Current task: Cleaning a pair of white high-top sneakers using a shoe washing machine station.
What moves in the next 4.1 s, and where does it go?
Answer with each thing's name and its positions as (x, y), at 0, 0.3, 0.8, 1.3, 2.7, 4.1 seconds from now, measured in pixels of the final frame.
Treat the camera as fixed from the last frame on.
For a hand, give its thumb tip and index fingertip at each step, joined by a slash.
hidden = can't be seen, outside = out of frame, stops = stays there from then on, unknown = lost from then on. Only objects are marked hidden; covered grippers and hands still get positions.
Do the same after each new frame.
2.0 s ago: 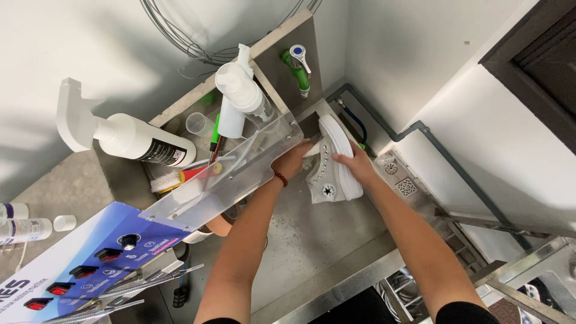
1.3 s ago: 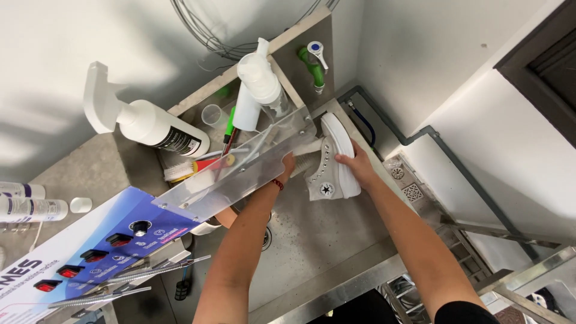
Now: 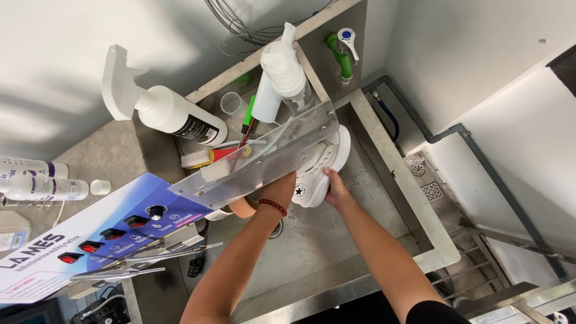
white high-top sneaker: (320, 169) (320, 169) (338, 149) (375, 172) (348, 173) (349, 167)
left hand: (288, 177)/(287, 168) (288, 180)/(286, 173) (303, 168)/(308, 147) (338, 182)/(344, 175) (325, 191)/(333, 185) (324, 184)/(330, 177)
right hand: (324, 169)/(316, 165) (324, 170)/(316, 167) (341, 152)/(336, 143) (392, 170)/(374, 161) (365, 159)/(348, 162) (359, 156)/(349, 160)

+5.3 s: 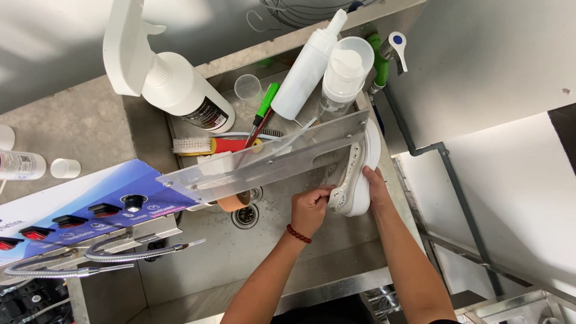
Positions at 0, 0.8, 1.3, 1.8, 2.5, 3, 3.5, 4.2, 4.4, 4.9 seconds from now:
white high-top sneaker: (356, 171) (345, 177) (373, 222) (260, 276) (171, 266) (155, 273) (154, 273) (163, 277) (157, 271) (160, 268)
left hand: (326, 195)/(334, 190) (320, 191)/(327, 186) (355, 253)/(357, 225) (242, 296)/(239, 265) (165, 242)/(171, 234) (148, 243)/(152, 240) (150, 246)/(158, 239) (162, 245)/(173, 241) (149, 247)/(161, 243) (153, 245)/(160, 238)
right hand: (366, 167)/(358, 162) (356, 167)/(343, 169) (389, 220)/(376, 209) (273, 264)/(267, 250) (167, 242)/(167, 244) (157, 250)/(158, 249) (153, 256)/(159, 254) (151, 262)/(157, 258) (158, 255)/(161, 256) (159, 253)/(160, 250)

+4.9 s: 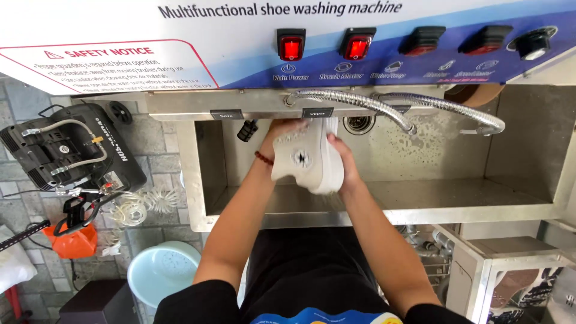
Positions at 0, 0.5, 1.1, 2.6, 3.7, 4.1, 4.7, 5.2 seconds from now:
white high-top sneaker: (311, 153) (310, 149) (318, 129) (311, 158) (319, 159) (322, 156) (310, 157) (308, 141)
left hand: (300, 124)/(305, 118) (275, 133)/(283, 125) (285, 121)/(284, 111) (294, 123)/(295, 112) (302, 142)/(303, 117) (298, 126)/(297, 117) (291, 135)/(299, 114) (283, 119)/(290, 106)
right hand: (332, 135)/(314, 132) (329, 136)/(316, 128) (342, 103)/(316, 100) (326, 124)/(326, 113) (332, 130)/(318, 130) (331, 123)/(318, 122) (326, 151)/(323, 127) (314, 150)/(334, 117)

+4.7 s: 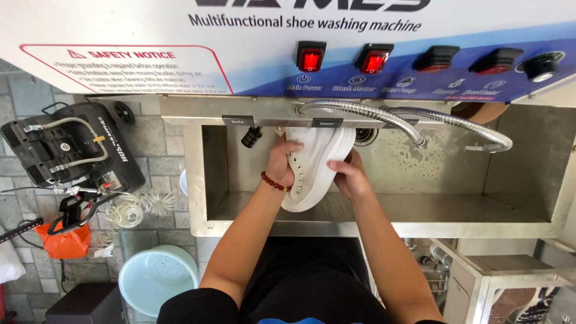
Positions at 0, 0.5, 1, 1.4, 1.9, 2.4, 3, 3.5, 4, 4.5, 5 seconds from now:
white high-top sneaker: (317, 164) (314, 147) (321, 139) (331, 136) (332, 145) (337, 149) (342, 145) (332, 153) (321, 157) (312, 160) (303, 169)
left hand: (299, 141)/(307, 120) (290, 125)/(297, 112) (297, 122)/(297, 109) (276, 99)/(290, 91) (275, 104)/(292, 98) (274, 110)/(294, 105) (294, 111)/(301, 107) (301, 132)/(302, 127) (297, 126)/(301, 124) (310, 150)/(310, 140) (303, 178)/(302, 159)
right hand: (333, 159)/(330, 134) (321, 157)/(341, 125) (311, 149)/(344, 126) (309, 139)/(327, 124) (311, 146)/(321, 129) (314, 155)/(320, 140) (327, 154)/(353, 143) (332, 174)/(361, 147) (336, 131)/(326, 126) (325, 154)/(327, 124) (335, 139)/(329, 126)

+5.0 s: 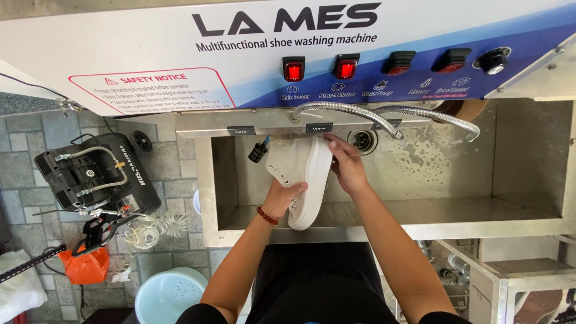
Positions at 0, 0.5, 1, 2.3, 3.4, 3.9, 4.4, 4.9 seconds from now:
white high-top sneaker: (304, 176) (309, 183) (310, 180) (361, 193) (319, 142) (313, 145) (320, 150) (314, 143)
left hand: (304, 185)/(303, 168) (305, 196)/(308, 180) (312, 180)/(313, 170) (359, 201)/(361, 203) (300, 127)/(302, 128) (287, 123)/(293, 120) (311, 139)/(311, 129) (303, 123)/(303, 119)
right hand: (332, 146)/(326, 136) (339, 176)/(341, 152) (313, 214)/(334, 167) (389, 211)/(374, 181) (332, 132)/(316, 127) (329, 127)/(309, 124) (328, 139)/(315, 132) (324, 126)/(307, 122)

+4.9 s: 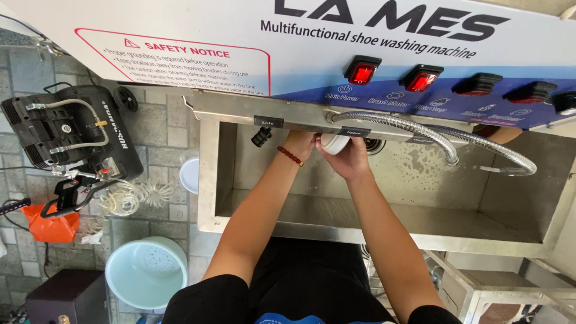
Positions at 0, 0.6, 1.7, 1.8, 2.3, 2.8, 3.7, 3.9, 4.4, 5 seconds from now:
white high-top sneaker: (334, 143) (352, 162) (499, 246) (508, 248) (563, 281) (549, 291) outside outside outside outside
left hand: (324, 119)/(323, 114) (341, 162)/(348, 148) (476, 255)/(469, 250) (485, 250)/(474, 247) (566, 267)/(571, 257) outside (568, 194)/(574, 199) (569, 194)/(569, 195) outside outside
right hand: (352, 129)/(331, 121) (368, 170)/(350, 152) (539, 276)/(483, 244) (549, 280)/(493, 246) (557, 290)/(562, 241) (534, 288)/(532, 261) (553, 290)/outside outside outside outside

